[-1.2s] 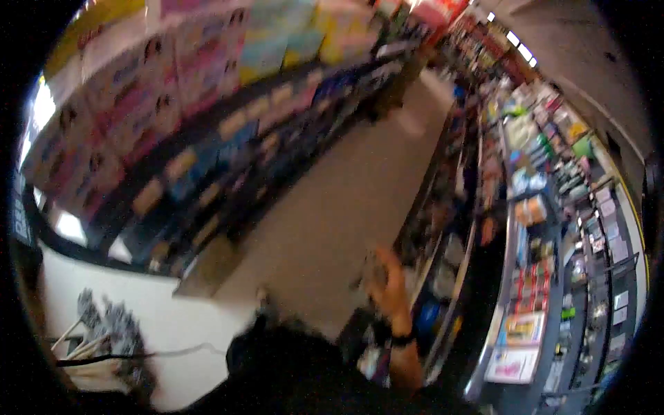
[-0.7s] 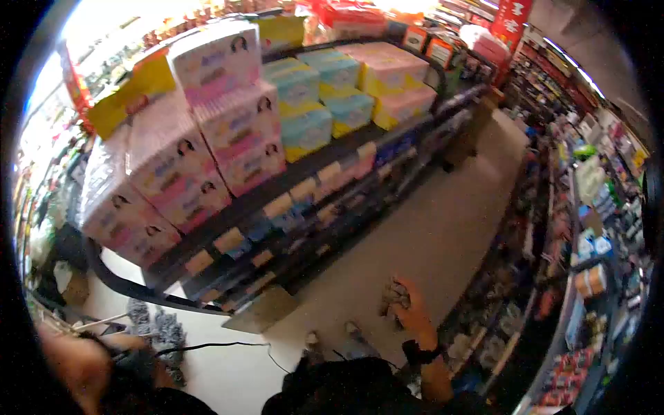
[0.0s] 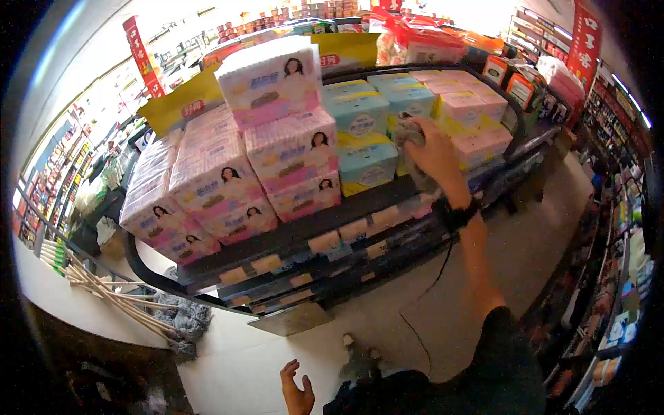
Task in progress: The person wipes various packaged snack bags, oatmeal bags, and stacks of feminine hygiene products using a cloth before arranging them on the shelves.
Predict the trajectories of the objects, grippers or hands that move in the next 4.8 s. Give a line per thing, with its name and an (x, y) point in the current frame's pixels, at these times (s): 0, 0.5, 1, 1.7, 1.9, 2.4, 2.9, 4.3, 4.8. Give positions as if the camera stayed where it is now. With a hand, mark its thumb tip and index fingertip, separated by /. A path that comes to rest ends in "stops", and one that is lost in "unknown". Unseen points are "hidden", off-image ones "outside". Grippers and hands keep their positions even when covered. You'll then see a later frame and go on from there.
gray wiping cloth: (412, 148) (386, 150) (389, 144) (424, 144) (460, 138) (457, 145) (492, 142) (509, 112) (501, 117)
left hand: (306, 375)/(298, 362) (376, 237)/(372, 205) (366, 191)/(362, 163) (412, 159)/(407, 134) (411, 159)/(406, 134) (408, 159)/(405, 133) (432, 164)/(431, 135) (458, 117)/(451, 96) (485, 113)/(485, 94)
right hand: (408, 139)/(413, 120) (394, 157)/(380, 141) (402, 159)/(387, 147) (435, 152)/(426, 141) (430, 140)/(428, 134) (428, 148)/(427, 141) (485, 142)/(481, 130) (502, 92)/(495, 81) (494, 98)/(488, 90)

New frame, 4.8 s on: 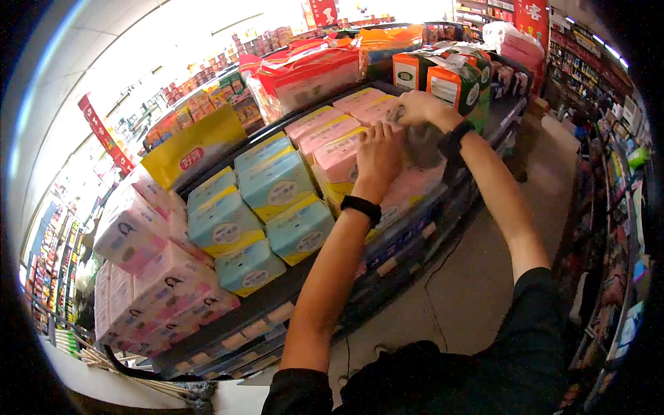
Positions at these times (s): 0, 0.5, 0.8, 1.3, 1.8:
gray wiping cloth: (420, 140) (430, 172) (410, 193) (380, 220) (302, 257)
left hand: (390, 147)/(384, 122) (383, 222)/(390, 192) (385, 215)/(386, 190) (358, 259)/(351, 227) (144, 304)/(127, 292)
right hand: (402, 118)/(394, 108) (436, 173)/(429, 158) (414, 199)/(402, 179) (388, 225)/(377, 202) (299, 253)/(284, 228)

